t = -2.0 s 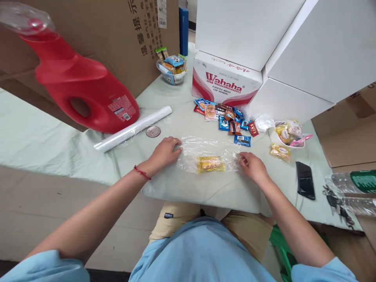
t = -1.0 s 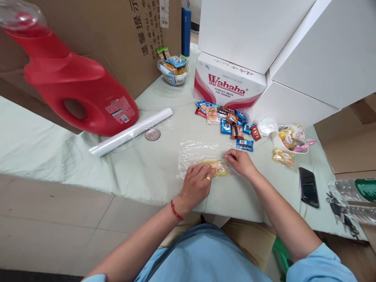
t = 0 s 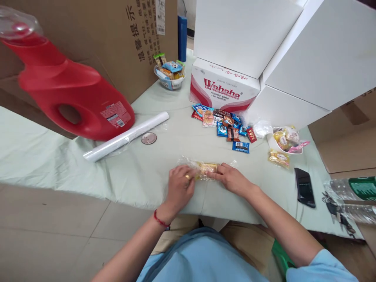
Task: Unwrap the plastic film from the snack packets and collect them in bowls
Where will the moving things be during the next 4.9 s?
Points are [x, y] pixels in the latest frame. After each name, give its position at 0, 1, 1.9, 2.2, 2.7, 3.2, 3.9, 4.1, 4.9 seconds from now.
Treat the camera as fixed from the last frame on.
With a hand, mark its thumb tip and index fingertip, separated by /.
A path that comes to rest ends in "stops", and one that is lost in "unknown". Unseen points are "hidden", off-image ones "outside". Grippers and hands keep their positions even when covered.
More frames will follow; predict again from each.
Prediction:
yellow snack packet: [206, 169] [206, 169] [199, 166] [200, 163] [199, 165] [263, 155] [258, 151] stops
clear plastic film sheet: [206, 168] [216, 170] [200, 167] [200, 164] [199, 166] [263, 155] [258, 151] stops
left hand: [192, 174]/[199, 172] [215, 186]/[219, 171] [198, 182]/[206, 172] [198, 179]/[206, 171] [177, 184]/[183, 185] [180, 185]/[186, 185] stops
right hand: [218, 176]/[205, 174] [232, 170]/[233, 167] [206, 164]/[207, 166] [205, 164]/[203, 165] [198, 170]/[200, 166] [267, 148]/[265, 148] [251, 121]/[250, 117] [247, 123]/[247, 119] [272, 135]/[275, 136]

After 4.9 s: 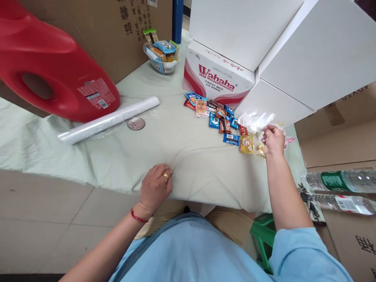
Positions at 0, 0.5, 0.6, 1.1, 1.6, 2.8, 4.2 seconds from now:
clear plastic film sheet: [266, 128] [213, 184] [211, 179] [200, 177] [204, 178] [201, 162] [220, 171]
small white paper slip: hidden [215, 184] [218, 179] [237, 134] stops
left hand: [168, 174]/[175, 174] [207, 176]/[204, 175] [203, 174]/[199, 175] [194, 170]/[189, 175] [195, 177]/[192, 175] [191, 166]/[189, 178] [207, 181]/[204, 179]
right hand: [261, 130]/[263, 130] [215, 185]/[214, 187] [220, 182]/[220, 184] [223, 166]/[221, 162] [216, 176]/[216, 177] [217, 175]/[218, 174] [222, 174]/[224, 173]

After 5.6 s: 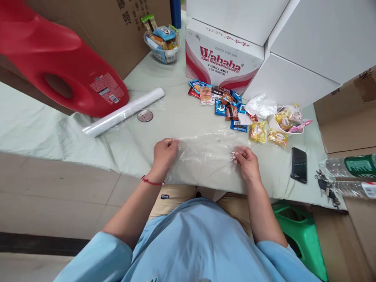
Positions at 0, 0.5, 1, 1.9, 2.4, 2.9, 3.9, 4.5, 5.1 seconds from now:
pink-orange snack packet: [207, 96] [207, 96] [207, 96] [207, 96] [207, 96] [200, 94] [200, 144] [199, 137] [199, 137]
left hand: [177, 140]/[172, 150] [157, 137]/[153, 136] [202, 131]/[196, 131] [176, 128]/[172, 118] [195, 144]/[198, 133] [195, 145]/[199, 132] [194, 143]/[197, 131] stops
right hand: [234, 152]/[237, 148] [234, 151]/[235, 149] [234, 151]/[235, 148] [240, 139]/[242, 132] [227, 153]/[223, 145] [198, 101]/[203, 92] [207, 150]/[202, 141] [207, 110]/[205, 105] [204, 90]/[205, 95]

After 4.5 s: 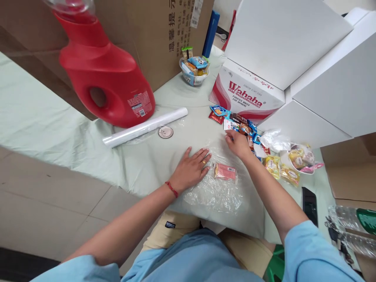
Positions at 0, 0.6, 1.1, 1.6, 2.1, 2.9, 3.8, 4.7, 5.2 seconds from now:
clear plastic film sheet: [215, 182] [218, 174] [227, 184] [226, 185] [225, 181] [224, 185] [233, 170] [226, 159] [225, 163]
pink-orange snack packet: [226, 172] [226, 172] [226, 172] [220, 170] [226, 167] [213, 166] stops
light blue snack packet: [217, 111] [225, 118] [225, 170] [222, 171] [232, 169] [223, 170] stops
left hand: [209, 167]/[213, 156] [209, 166]/[213, 155] [209, 167]/[214, 156] [209, 167]/[213, 155] [209, 168]/[214, 155] [190, 191]/[200, 174] [203, 182]/[217, 165] [191, 162]/[197, 156] [218, 173]/[223, 170]
right hand: [226, 137]/[225, 131] [228, 119]/[227, 122] [233, 171]/[237, 160] [222, 179]/[220, 164] [230, 177]/[229, 162] [235, 205]/[229, 199] [239, 171]/[234, 170] [234, 154]/[233, 147] [227, 157]/[225, 158]

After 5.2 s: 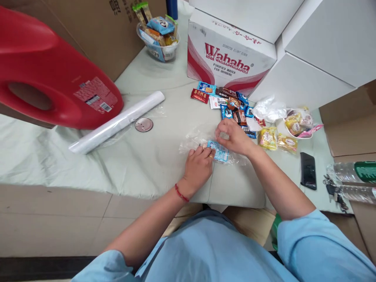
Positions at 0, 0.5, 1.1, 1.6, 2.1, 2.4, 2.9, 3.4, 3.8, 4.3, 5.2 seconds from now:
clear plastic film sheet: [210, 147] [211, 152] [224, 154] [223, 155] [224, 153] [210, 152] [287, 161] stops
pink-orange snack packet: [203, 151] [202, 150] hidden hidden hidden hidden [287, 160] stops
light blue snack packet: [219, 152] [215, 150] [219, 151] [217, 151] [223, 151] [246, 156] [280, 162] hidden hidden hidden hidden
clear plastic film sheet: hidden hidden hidden hidden hidden hidden hidden [277, 119] [257, 132] [231, 168] [237, 172]
left hand: [210, 157]/[216, 153] [186, 140]/[183, 139] [223, 165]/[220, 152] [221, 171]/[221, 153] [209, 183]/[213, 171] [201, 185]/[208, 178] [202, 185]/[209, 177] [201, 184]/[209, 177] [201, 185]/[207, 179] [227, 174]/[230, 175] [222, 168]/[218, 170]
right hand: [216, 139]/[215, 140] [215, 161]/[202, 156] [229, 163]/[221, 159] [234, 149]/[235, 151] [192, 148]/[203, 141] [211, 154]/[207, 146] [289, 158]/[291, 153] [284, 139]/[277, 133] [257, 137]/[257, 138] [234, 170]/[234, 168] [261, 168]/[261, 165]

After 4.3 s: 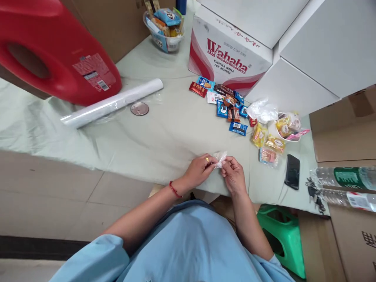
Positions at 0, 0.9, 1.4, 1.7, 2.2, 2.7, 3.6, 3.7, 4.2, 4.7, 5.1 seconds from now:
clear plastic film sheet: [220, 159] [225, 163] [227, 174] [228, 183] [229, 180] [215, 181] [217, 170] [217, 170] [217, 164] [216, 159] [217, 149]
left hand: [216, 165]/[218, 166] [211, 157]/[207, 159] [216, 169]/[213, 166] [212, 166]/[209, 155] [218, 172]/[220, 159] [185, 168]/[183, 173] [238, 197]/[225, 182] [234, 188]/[227, 180] [199, 136]/[192, 133] [209, 157]/[189, 175] [209, 149]/[204, 153]
right hand: [223, 161]/[223, 160] [248, 162]/[248, 159] [234, 168]/[233, 167] [241, 170]/[239, 170] [238, 171]/[236, 164] [244, 165]/[243, 164] [255, 164]/[255, 164] [255, 166]/[254, 165] [252, 144]/[252, 140] [239, 125]/[241, 124] [255, 131]/[253, 125]

